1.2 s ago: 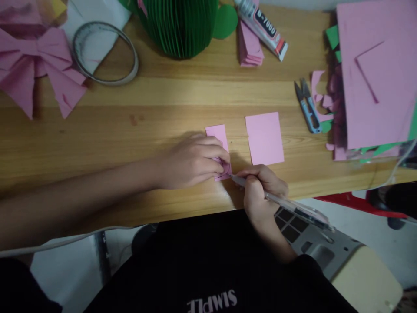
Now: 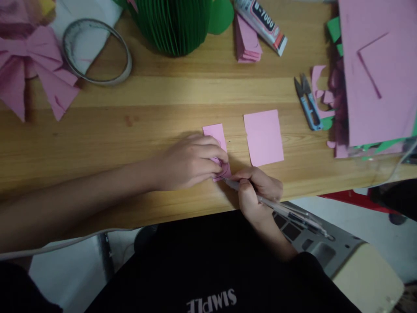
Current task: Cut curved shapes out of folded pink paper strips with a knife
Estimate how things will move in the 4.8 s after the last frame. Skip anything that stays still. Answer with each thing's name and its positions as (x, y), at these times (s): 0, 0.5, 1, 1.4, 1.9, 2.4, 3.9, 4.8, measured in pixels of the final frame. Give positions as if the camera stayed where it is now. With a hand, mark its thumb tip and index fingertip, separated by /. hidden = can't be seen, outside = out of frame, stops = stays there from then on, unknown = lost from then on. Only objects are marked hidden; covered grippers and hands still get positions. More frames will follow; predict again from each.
clear white pen: (275, 205) (280, 206) (280, 203) (278, 198) (258, 210) (228, 182) (366, 11) outside
folded pink strip with traced curves: (217, 150) (217, 150) (217, 150) (217, 150) (217, 150) (193, 165) (254, 79) (275, 13)
left hand: (222, 169)/(220, 176) (223, 171)/(220, 177) (222, 170)/(219, 176) (218, 175)/(222, 174) (196, 191)/(206, 179) (186, 195)/(191, 179) (206, 166)/(200, 133) (263, 56)/(252, 62)
right hand: (243, 177)/(229, 181) (246, 178)/(232, 181) (249, 175)/(236, 177) (260, 167)/(245, 160) (235, 192)/(221, 174) (208, 176)/(200, 155) (299, 17)/outside outside

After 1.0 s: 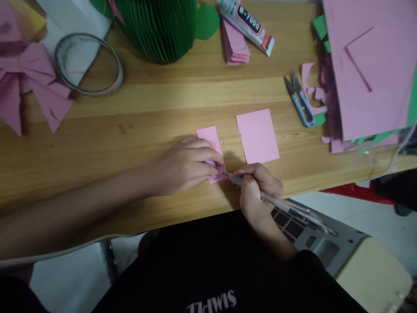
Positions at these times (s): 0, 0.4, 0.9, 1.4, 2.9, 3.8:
clear white pen: (276, 202) (274, 197) (255, 209) (224, 183) (341, 12) outside
folded pink strip with traced curves: (211, 152) (211, 152) (211, 152) (189, 168) (241, 81) (258, 16)
left hand: (217, 172)/(215, 178) (213, 177)/(218, 175) (194, 193)/(203, 181) (184, 199)/(187, 182) (201, 168)/(193, 136) (249, 58)/(240, 64)
right hand: (245, 175)/(232, 178) (254, 167)/(240, 161) (229, 194)/(216, 176) (203, 179)/(194, 158) (277, 21)/outside outside

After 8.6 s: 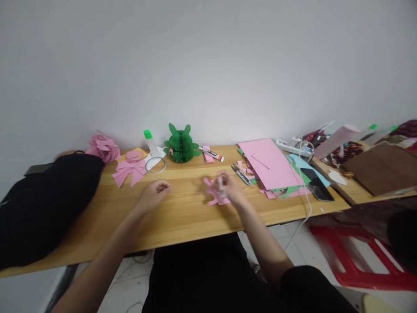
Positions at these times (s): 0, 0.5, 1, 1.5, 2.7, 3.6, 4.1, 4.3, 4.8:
clear white pen: (222, 187) (246, 174) (241, 158) (229, 151) (232, 144) stops
pink 3-shaped paper template: (210, 190) (241, 175) (237, 176) stops
pink paper square: (222, 197) (224, 192) (216, 155) (206, 137) (206, 152) (205, 154) stops
left hand: (176, 186)/(173, 190) (219, 183)/(216, 178) (213, 157)/(209, 153) (206, 138)/(199, 137) (203, 142)/(205, 149) stops
right hand: (207, 185)/(216, 177) (238, 168)/(245, 165) (220, 152)/(229, 148) (205, 139)/(217, 124) (208, 137)/(222, 125) (204, 143)/(221, 128) (205, 143)/(221, 130) (206, 145)/(222, 128) (204, 147)/(222, 127)

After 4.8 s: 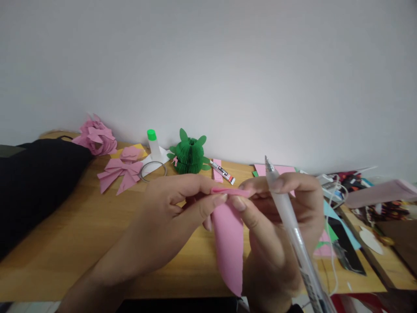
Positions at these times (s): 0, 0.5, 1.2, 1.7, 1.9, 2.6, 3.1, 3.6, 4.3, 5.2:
clear white pen: (295, 237) (295, 236) (297, 236) (303, 235) (302, 235) (301, 236) (308, 235) (317, 231) (312, 230) (322, 230)
pink paper square: (228, 235) (227, 233) (227, 235) (228, 227) (227, 223) (228, 223) (227, 224) (235, 218) (231, 222) (239, 205)
left hand: (224, 192)/(234, 211) (221, 191)/(228, 216) (221, 192)/(226, 217) (223, 190)/(229, 209) (225, 188)/(229, 202) (223, 186)/(220, 218) (230, 185)/(237, 196) unknown
right hand: (228, 203)/(278, 190) (228, 205)/(280, 191) (231, 200)/(275, 187) (234, 195)/(276, 186) (234, 194)/(275, 189) (234, 194)/(272, 186) (238, 190)/(275, 185) (254, 186)/(289, 183) (250, 187)/(286, 183) (267, 177)/(303, 180)

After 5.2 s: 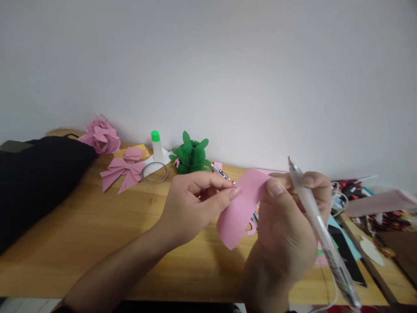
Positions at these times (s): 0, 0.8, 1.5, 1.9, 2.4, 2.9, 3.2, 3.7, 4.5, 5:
clear white pen: (323, 233) (301, 220) (336, 291) (320, 265) (353, 307) (359, 281) (367, 293) (371, 285) (391, 312) (400, 295)
pink paper square: (242, 207) (219, 220) (216, 261) (210, 255) (220, 264) (235, 266) (228, 248) (236, 245) (235, 259) (253, 263)
left hand: (238, 190)/(238, 197) (225, 196)/(224, 209) (221, 231)/(224, 246) (213, 229)/(213, 241) (231, 229)/(234, 243) (230, 237)/(227, 238) (231, 209)/(240, 231) (219, 229)/(211, 256) (225, 243)/(217, 262) (201, 244)/(206, 263)
right hand: (269, 181)/(304, 185) (238, 198)/(258, 182) (249, 238)/(255, 227) (243, 231)/(257, 212) (250, 237)/(265, 226) (258, 227)/(275, 215) (257, 232)/(275, 222) (266, 226)/(284, 219) (269, 242)/(294, 231) (300, 243)/(336, 241)

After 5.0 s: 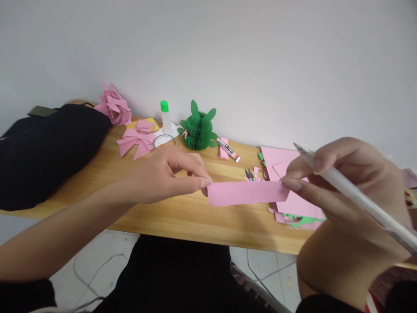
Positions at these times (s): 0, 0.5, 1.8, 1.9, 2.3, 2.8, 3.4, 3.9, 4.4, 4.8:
clear white pen: (362, 200) (260, 196) (256, 212) (258, 214) (275, 226) (276, 235) (269, 234) (288, 231) (284, 231) (280, 228)
pink paper square: (248, 192) (210, 191) (210, 226) (210, 227) (219, 217) (222, 223) (223, 219) (235, 217) (231, 222) (231, 222)
left hand: (206, 182)/(210, 194) (204, 164)/(204, 178) (199, 236)/(184, 233) (198, 233)/(186, 232) (208, 214)/(211, 208) (220, 214)/(223, 215) (220, 211)/(223, 215) (201, 202)/(198, 204) (223, 208)/(217, 216) (223, 211)/(208, 214)
right hand: (290, 180)/(321, 171) (231, 187)/(243, 181) (225, 213)/(236, 201) (226, 213)/(237, 201) (240, 211)/(255, 204) (237, 215)/(249, 206) (230, 215)/(246, 206) (246, 214)/(263, 206) (243, 214)/(258, 206) (240, 214)/(256, 206)

